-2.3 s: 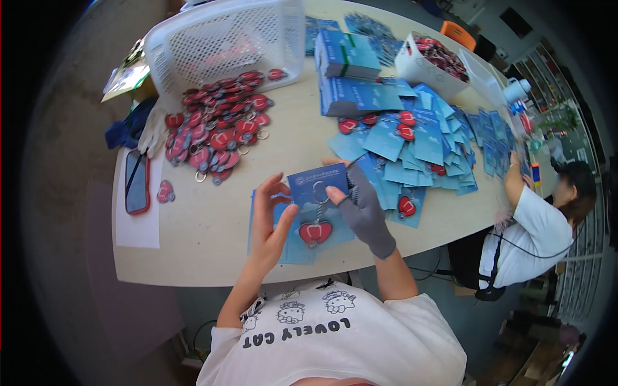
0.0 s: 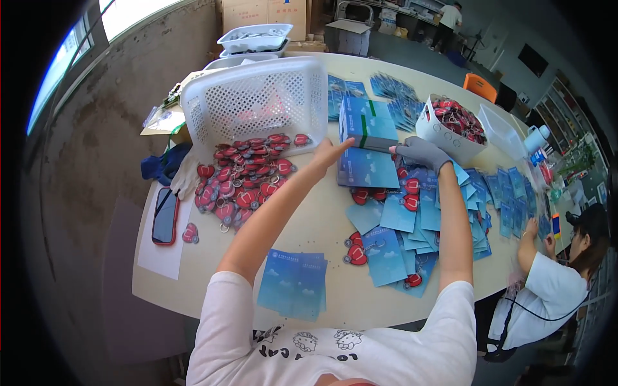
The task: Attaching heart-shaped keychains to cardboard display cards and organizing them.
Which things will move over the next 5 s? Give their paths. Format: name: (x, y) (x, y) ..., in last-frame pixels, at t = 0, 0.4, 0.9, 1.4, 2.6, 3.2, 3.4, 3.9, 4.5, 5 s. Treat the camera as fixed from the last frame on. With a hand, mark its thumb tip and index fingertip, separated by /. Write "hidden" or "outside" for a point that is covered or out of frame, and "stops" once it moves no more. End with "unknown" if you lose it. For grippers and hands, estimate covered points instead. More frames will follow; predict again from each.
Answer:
green-banded bundle of blue cards: (368, 123) (363, 121) (345, 123) (359, 119) (367, 66) (131, 177) (118, 203) (141, 191) (135, 189) (135, 189)
left hand: (352, 142)/(331, 147) (362, 142)/(343, 123) (360, 134)/(331, 126) (336, 123)/(327, 113) (356, 62)/(348, 71) (117, 197)/(130, 196) (113, 210)/(121, 206) (133, 201)/(141, 201) (296, 146)/(300, 147) (354, 110)/(351, 127)
right hand: (390, 153)/(398, 152) (379, 102)/(368, 113) (358, 99)/(367, 91) (372, 93)/(377, 105) (396, 62)/(382, 68) (128, 144)/(138, 152) (116, 174)/(121, 179) (136, 172)/(142, 173) (330, 120)/(339, 110) (375, 111)/(366, 124)

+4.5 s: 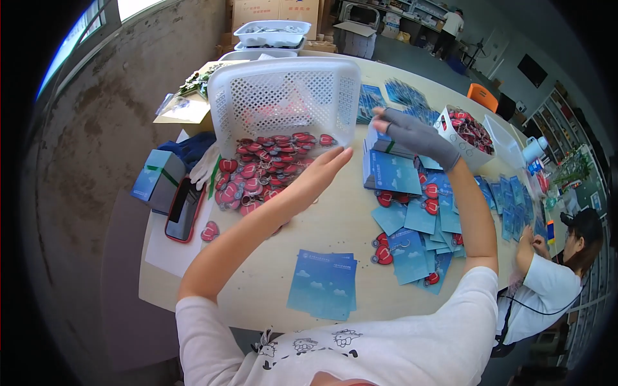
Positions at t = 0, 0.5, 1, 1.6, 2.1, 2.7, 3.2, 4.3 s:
green-banded bundle of blue cards: (388, 140) (390, 140) (399, 125) (252, 166) (140, 244) (144, 235) (138, 232) (147, 231)
left hand: (347, 148)/(341, 149) (386, 117)/(378, 133) (391, 109)/(384, 112) (214, 172)/(222, 167) (119, 252)/(128, 244) (126, 262)/(117, 256) (151, 250)/(119, 251) (365, 190)/(368, 141)
right hand: (377, 127)/(381, 118) (405, 120)/(395, 132) (414, 111)/(405, 112) (243, 135)/(242, 143) (117, 228)/(121, 229) (156, 174)/(152, 133) (208, 198)/(200, 153) (398, 189)/(390, 153)

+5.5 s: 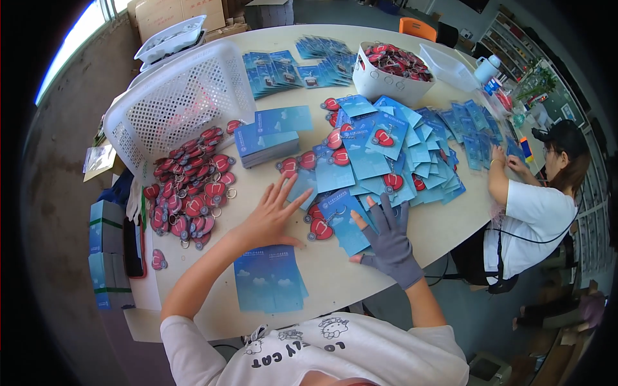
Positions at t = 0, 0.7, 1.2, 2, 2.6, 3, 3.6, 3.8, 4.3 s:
heap of blue cards with keychains: (377, 164) (384, 159) (381, 161) (377, 165) (359, 169) stops
thin fanned stack of blue cards: (269, 279) (269, 279) (269, 279) (269, 279) (275, 272) (278, 276) (249, 277) (268, 276) (257, 286)
left hand: (305, 239)/(313, 188) (356, 191)/(344, 143) (357, 210)/(356, 162) (331, 215)/(334, 174) (291, 305)/(268, 266) (304, 307)/(281, 271) (243, 259)/(237, 239) (266, 265)/(244, 240) (191, 210)/(170, 195)
right hand: (353, 255)/(357, 211) (399, 178)/(390, 151) (321, 98)/(319, 95) (318, 116)/(311, 91) (295, 141)/(272, 110) (292, 137)/(273, 104) (283, 300)/(284, 242) (298, 295)/(300, 256) (213, 182)/(206, 158)

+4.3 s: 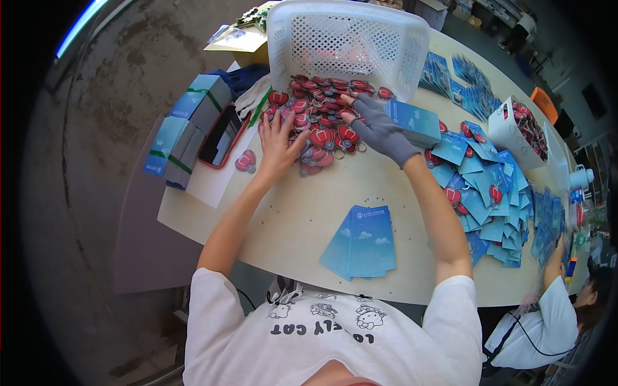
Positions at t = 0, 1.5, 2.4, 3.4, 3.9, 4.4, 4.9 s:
blue display card: (372, 239) (366, 231) (388, 181) (392, 205) (392, 211) (421, 231) (453, 232)
red heart keychain: hidden (373, 150) (382, 195) (390, 223) (387, 234) (399, 247) (438, 235)
left hand: (304, 138)/(290, 113) (357, 212)/(346, 195) (380, 168)/(380, 164) (389, 207)/(389, 194) (387, 212)/(387, 194) (385, 229)/(387, 201) (357, 234)/(341, 212)
right hand: (347, 126)/(350, 102) (370, 153)/(375, 149) (401, 176)/(407, 171) (402, 198)/(404, 198) (400, 203)/(405, 186) (428, 224)/(439, 195) (370, 172)/(375, 146)

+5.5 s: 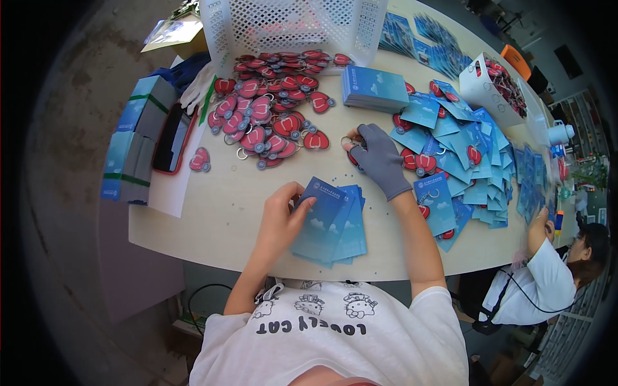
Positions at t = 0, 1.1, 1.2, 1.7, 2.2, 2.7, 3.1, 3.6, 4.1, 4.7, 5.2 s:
blue display card: (318, 215) (337, 185) (331, 184) (336, 192) (338, 195) (394, 193) (431, 192) stops
red heart keychain: (355, 154) (343, 206) (332, 200) (335, 212) (340, 220) (380, 197) (407, 181) stops
blue display card: hidden hidden hidden hidden hidden (332, 224) (315, 216) (309, 198) (317, 194) (325, 197) (322, 181)
red heart keychain: (316, 141) (316, 141) (316, 141) (316, 141) (316, 141) (316, 141) (339, 153) (379, 152) (379, 151) (377, 155) (378, 197)
left hand: (313, 201)/(305, 197) (330, 189)/(328, 177) (326, 186)/(325, 175) (325, 190)/(326, 179) (336, 197)/(325, 172) (330, 213)/(315, 194) (315, 197)/(302, 194) (299, 178)/(298, 178) (306, 174)/(308, 171) (309, 171)/(314, 167) (316, 175)/(311, 173)
right hand: (349, 144)/(356, 137) (345, 181)/(367, 166) (340, 180)/(363, 159) (347, 185)/(367, 166) (352, 186)/(370, 159) (404, 156)/(412, 128) (354, 160)/(352, 147) (388, 149)/(387, 135) (394, 169)/(401, 164) (393, 175)/(393, 166) (402, 173)/(398, 163)

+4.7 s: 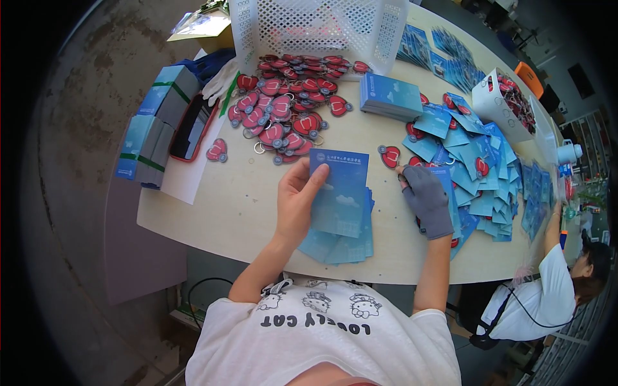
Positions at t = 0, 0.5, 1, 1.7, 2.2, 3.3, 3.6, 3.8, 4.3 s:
blue display card: (338, 192) (336, 177) (360, 183) (359, 192) (407, 202) (421, 191) stops
red heart keychain: (390, 156) (395, 183) (355, 198) (348, 219) (383, 212) hidden hidden hidden hidden
blue display card: hidden hidden hidden hidden (338, 212) (292, 165) (338, 181) (341, 184) (342, 195)
red heart keychain: hidden hidden hidden hidden hidden (368, 197) (341, 202) (345, 210) (340, 222)
left hand: (324, 167)/(329, 165) (330, 172)/(326, 170) (350, 187)/(350, 180) (348, 185)/(351, 177) (349, 203)/(333, 179) (281, 165)/(283, 160) (332, 189)/(331, 173) (336, 187)/(335, 175) (337, 187)/(328, 154)
right hand: (403, 181)/(403, 172) (412, 178)/(408, 167) (364, 187)/(374, 173) (365, 188)/(375, 180) (416, 193)/(423, 172) (362, 173)/(372, 165) (355, 182)/(360, 176) (355, 186)/(361, 181) (356, 187)/(377, 162)

